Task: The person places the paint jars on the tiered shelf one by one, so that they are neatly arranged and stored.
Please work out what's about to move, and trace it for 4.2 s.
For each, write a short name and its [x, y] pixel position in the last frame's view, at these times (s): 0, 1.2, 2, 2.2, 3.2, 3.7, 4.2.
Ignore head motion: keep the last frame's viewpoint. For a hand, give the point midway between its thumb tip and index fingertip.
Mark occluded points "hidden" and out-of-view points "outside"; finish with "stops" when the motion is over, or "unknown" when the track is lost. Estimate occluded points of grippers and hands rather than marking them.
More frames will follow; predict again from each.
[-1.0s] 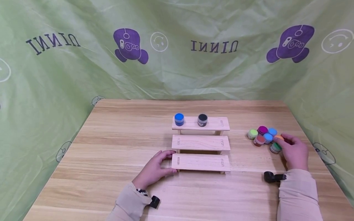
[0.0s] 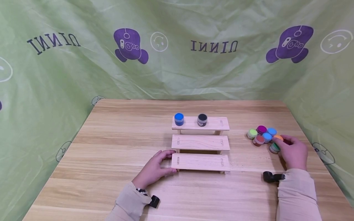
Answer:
orange paint jar: [278, 140] [283, 134] [275, 128] [273, 126] [257, 124] [247, 123] [239, 123]
right hand: [281, 137] [285, 130] [277, 124] [275, 123] [259, 121] [249, 121] [241, 121]

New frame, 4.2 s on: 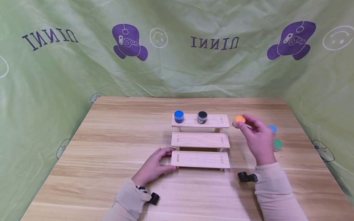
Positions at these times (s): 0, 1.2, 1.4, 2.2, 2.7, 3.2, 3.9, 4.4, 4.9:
orange paint jar: [239, 121] [231, 121] [229, 120] [225, 119] stops
right hand: [241, 119] [233, 119] [232, 118] [228, 115] [226, 114] [226, 114] [225, 115] [226, 117] [226, 118]

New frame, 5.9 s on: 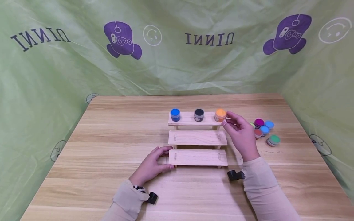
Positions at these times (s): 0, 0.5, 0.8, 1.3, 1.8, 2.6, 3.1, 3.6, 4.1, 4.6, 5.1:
right hand: [225, 117] [227, 117] [231, 117] [246, 116] [258, 116] [273, 119] [274, 122] [274, 124] [275, 125] [277, 128] [277, 133]

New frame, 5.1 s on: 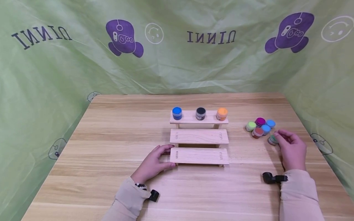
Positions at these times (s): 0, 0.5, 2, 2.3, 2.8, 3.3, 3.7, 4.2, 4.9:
dark green paint jar: [273, 139] [274, 139] [273, 137] [273, 135] [267, 133] [262, 132] [252, 132] [239, 134] [221, 135]
right hand: [278, 132] [276, 134] [274, 134] [276, 132] [268, 131] [261, 130] [252, 130] [239, 133] [221, 135]

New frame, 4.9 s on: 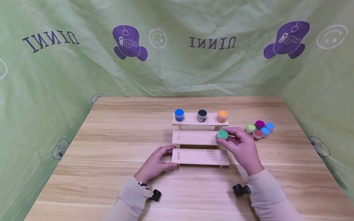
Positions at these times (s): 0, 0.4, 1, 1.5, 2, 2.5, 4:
dark green paint jar: [222, 136] [211, 137] [200, 136] [193, 135] [189, 135] [185, 135] [181, 134]
right hand: [221, 136] [210, 137] [199, 136] [192, 136] [188, 135] [183, 135] [179, 135]

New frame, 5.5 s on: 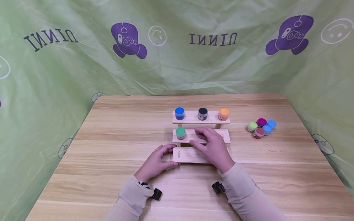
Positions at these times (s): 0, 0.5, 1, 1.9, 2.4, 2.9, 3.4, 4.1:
right hand: [193, 138] [202, 135] [222, 126] [248, 117] [254, 117] [257, 119] [258, 120] [259, 123]

